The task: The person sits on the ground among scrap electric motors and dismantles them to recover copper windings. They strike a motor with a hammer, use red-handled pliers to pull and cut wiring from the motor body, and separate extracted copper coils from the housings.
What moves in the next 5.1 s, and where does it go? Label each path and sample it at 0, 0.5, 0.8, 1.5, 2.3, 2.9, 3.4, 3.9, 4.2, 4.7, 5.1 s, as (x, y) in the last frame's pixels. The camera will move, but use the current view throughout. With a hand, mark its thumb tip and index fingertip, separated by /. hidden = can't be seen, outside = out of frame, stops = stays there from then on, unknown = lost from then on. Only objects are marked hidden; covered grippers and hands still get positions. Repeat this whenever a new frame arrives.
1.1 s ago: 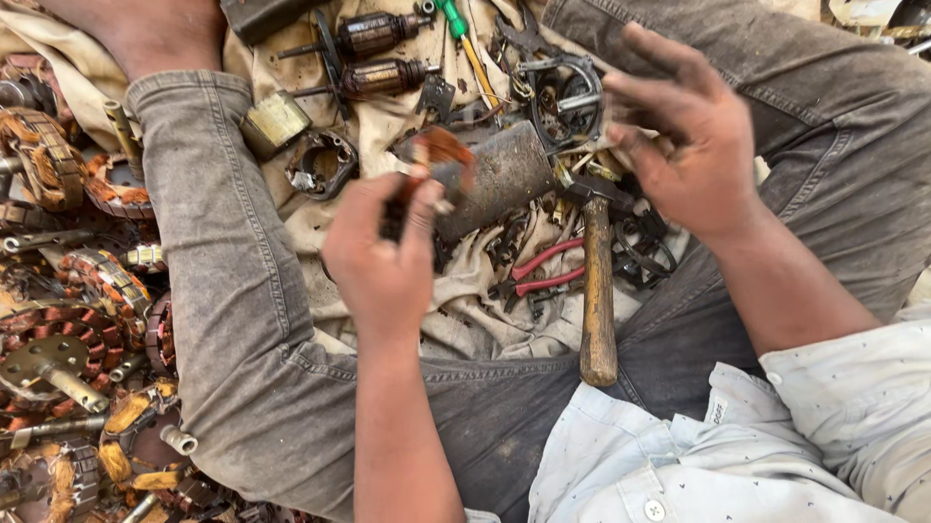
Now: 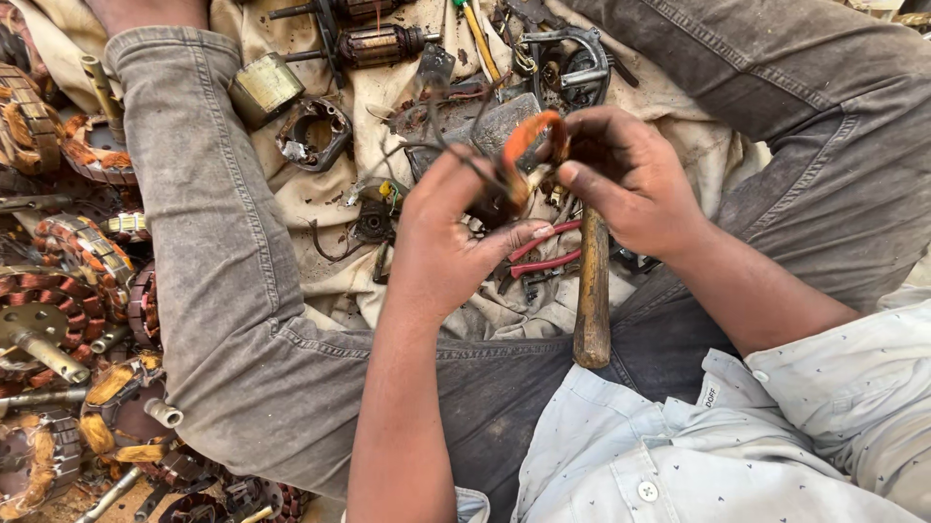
small motor stator with copper coils: (512, 171) (491, 170) (482, 172) (462, 165) (462, 155) (461, 151) (461, 157) (467, 149) stops
hammer with wooden handle: (594, 261) (594, 261) (594, 261) (593, 248) (640, 213) (659, 214) (638, 209) (621, 211) (705, 135) (712, 128) (640, 194)
left hand: (548, 235)/(512, 183) (521, 286)/(504, 148) (479, 220)/(464, 134) (487, 208)/(439, 132) (490, 200)/(448, 125) (493, 190)/(441, 117) (492, 192)/(440, 118) (496, 187)/(439, 114) (497, 194)/(438, 111) (496, 191)/(439, 110) (495, 194)/(444, 120)
right hand: (562, 164)/(553, 129) (548, 159)/(528, 132) (538, 160)/(527, 121) (555, 221)/(589, 146) (568, 166)/(580, 129) (568, 161)/(583, 103) (577, 184)/(580, 145) (588, 185)/(593, 155) (725, 134)/(677, 53) (694, 67)/(685, 23) (596, 164)/(597, 117)

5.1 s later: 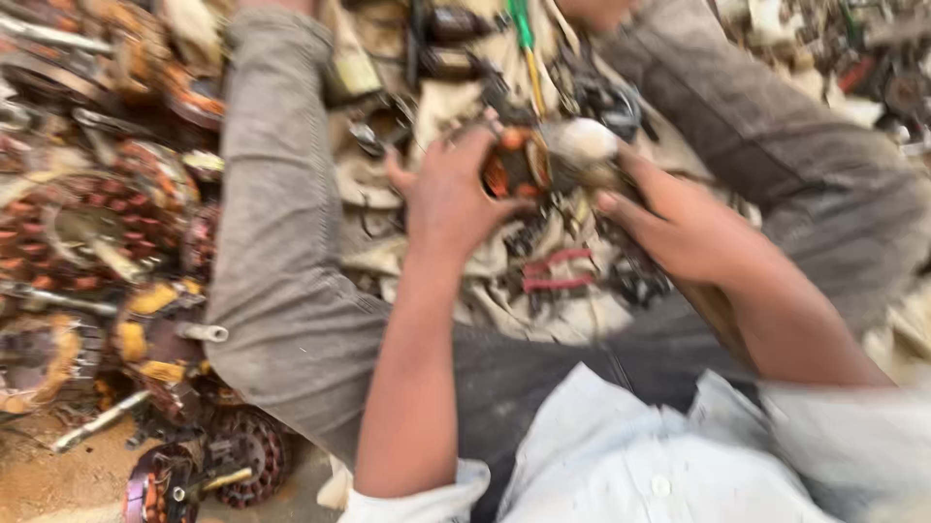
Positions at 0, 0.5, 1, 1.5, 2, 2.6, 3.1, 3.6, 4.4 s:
small motor stator with copper coils: (515, 163) (514, 166) (533, 166) (564, 219) (567, 223) (568, 237) (552, 201) (541, 194) (555, 231)
hammer with wooden handle: (655, 225) (629, 207) (638, 253) (600, 274) stops
left hand: (531, 205)/(501, 135) (533, 201)/(500, 125) (533, 206)/(525, 127) (557, 249)/(568, 177) (554, 257)/(571, 184) (557, 273)/(572, 191) (550, 242)/(541, 165) (546, 230)/(535, 158) (531, 231)/(546, 212)
right hand: (621, 195)/(624, 159) (614, 201)/(620, 169) (638, 230)/(679, 158) (579, 244)/(581, 201) (571, 242)/(576, 213) (597, 256)/(573, 226) (593, 216)/(605, 197) (839, 104)/(772, 103) (597, 222)/(592, 226)

